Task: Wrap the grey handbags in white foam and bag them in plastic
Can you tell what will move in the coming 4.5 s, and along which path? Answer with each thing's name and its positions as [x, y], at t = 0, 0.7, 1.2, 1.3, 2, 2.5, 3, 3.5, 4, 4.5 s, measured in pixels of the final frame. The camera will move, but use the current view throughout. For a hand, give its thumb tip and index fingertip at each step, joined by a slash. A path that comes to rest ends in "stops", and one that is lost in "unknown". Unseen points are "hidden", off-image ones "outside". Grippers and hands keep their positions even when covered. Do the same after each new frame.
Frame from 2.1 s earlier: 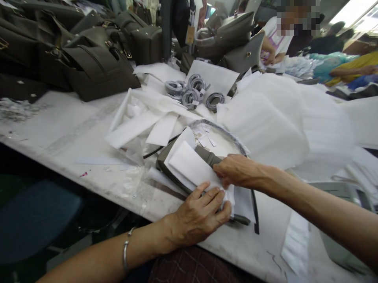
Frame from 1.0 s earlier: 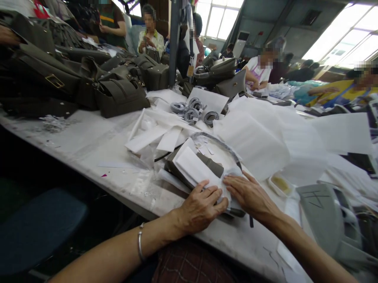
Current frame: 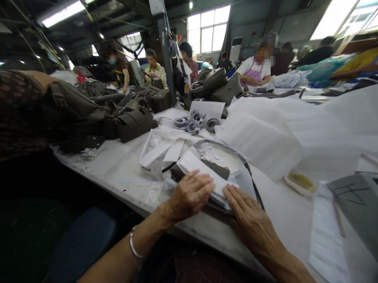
grey handbag wrapped in white foam: [211, 179] [251, 198] stops
left hand: [209, 193]/[216, 186] [230, 215]/[232, 194] [216, 198]/[220, 200] [215, 198]/[219, 201] [216, 228]/[215, 193] [218, 211]/[217, 190] [216, 212]/[211, 185] [215, 207]/[208, 181] [212, 204]/[223, 188] [213, 207]/[225, 202]
right hand: [233, 211]/[223, 192] [254, 226]/[253, 197] [231, 215]/[231, 189] [230, 216]/[230, 191] [231, 218]/[229, 197] [229, 214]/[228, 194] [235, 207]/[229, 195] [228, 213]/[227, 198] [232, 214]/[226, 199] [244, 216]/[235, 198]

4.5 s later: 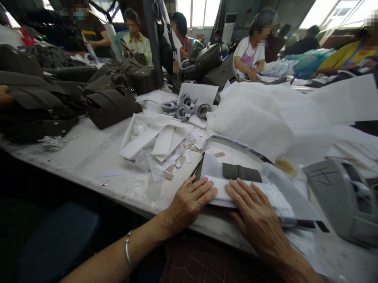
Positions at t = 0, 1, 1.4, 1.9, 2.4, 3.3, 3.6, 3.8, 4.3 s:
grey handbag wrapped in white foam: [243, 186] [241, 189] [243, 187] [243, 187] [244, 186] [231, 185] stops
left hand: [204, 198]/[217, 192] [207, 202]/[216, 191] [206, 195]/[217, 185] [206, 195]/[217, 184] [213, 192]/[222, 182] [195, 193]/[206, 187] stops
right hand: [234, 204]/[227, 188] [222, 208]/[224, 189] [221, 199]/[221, 183] [223, 199]/[221, 181] [232, 199]/[223, 182] [255, 174]/[255, 164] [277, 169]/[279, 161] [272, 165]/[274, 163] [288, 183]/[283, 182]

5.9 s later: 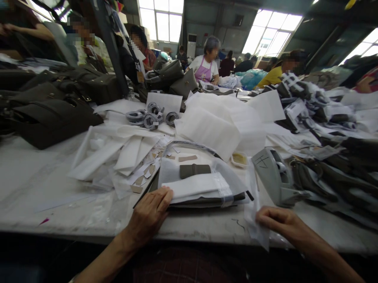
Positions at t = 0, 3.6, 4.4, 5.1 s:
grey handbag wrapped in white foam: [196, 185] [194, 170] [192, 182] [191, 181]
thin translucent white foam strip: [256, 208] [130, 222] hidden [138, 243]
left hand: [164, 203]/[174, 192] [154, 199]/[156, 179] [166, 199]/[174, 188] [165, 198]/[174, 188]
right hand: [257, 216]/[263, 226] [166, 212]/[169, 217] [168, 187]/[168, 188] [178, 158]/[181, 153]

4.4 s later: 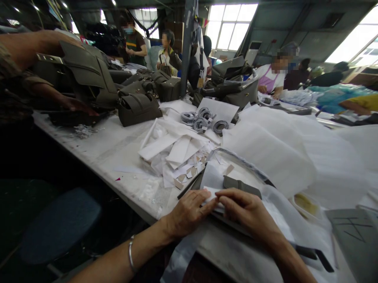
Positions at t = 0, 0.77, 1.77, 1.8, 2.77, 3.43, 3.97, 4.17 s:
grey handbag wrapped in white foam: [245, 206] [240, 204] [237, 205] [237, 205] [239, 205] [236, 202] [241, 207] [241, 206]
thin translucent white foam strip: [186, 252] [189, 246] [189, 244] [189, 245] [189, 245] [188, 244] [216, 183] [216, 183]
right hand: [220, 200]/[215, 200] [219, 168]/[222, 165] [219, 162]/[225, 165] [219, 162]/[225, 165] [222, 176]/[227, 163] [221, 170]/[222, 161] [227, 194]/[226, 197] [228, 195]/[227, 199]

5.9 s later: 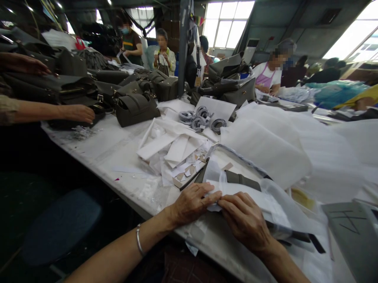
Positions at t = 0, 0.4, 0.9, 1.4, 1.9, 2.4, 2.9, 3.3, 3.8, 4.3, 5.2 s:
right hand: [224, 208]/[217, 204] [225, 216]/[218, 212] [213, 231]/[202, 218] [205, 248]/[202, 228] [210, 237]/[198, 225] [203, 228]/[196, 222] [206, 223]/[200, 222] [216, 213]/[206, 209] [215, 211]/[210, 212] [207, 238]/[204, 230] [218, 221]/[217, 215]

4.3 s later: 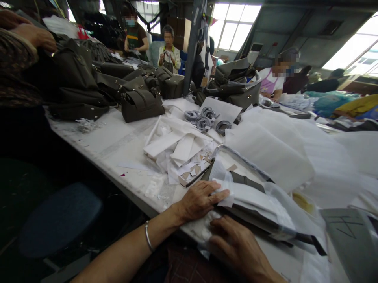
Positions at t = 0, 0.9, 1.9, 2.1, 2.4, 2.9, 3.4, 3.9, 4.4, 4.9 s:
thin translucent white foam strip: [223, 185] [223, 188] [224, 189] [223, 190] [222, 184] [222, 191] [224, 193] [226, 184] stops
left hand: [218, 203]/[228, 193] [219, 202]/[228, 193] [222, 200]/[229, 197] [219, 198]/[229, 197] [218, 198]/[227, 195] [219, 202]/[223, 204] [232, 231]/[231, 237] [232, 209]/[234, 215] [236, 207]/[237, 209] [226, 199]/[233, 203]
right hand: [214, 236]/[211, 229] [225, 220]/[224, 214] [250, 214]/[248, 202] [238, 219]/[238, 196] [229, 208]/[227, 199] [233, 213]/[226, 203] [234, 216]/[226, 202] [230, 214]/[227, 206] [238, 212]/[227, 204] [237, 214]/[229, 208]

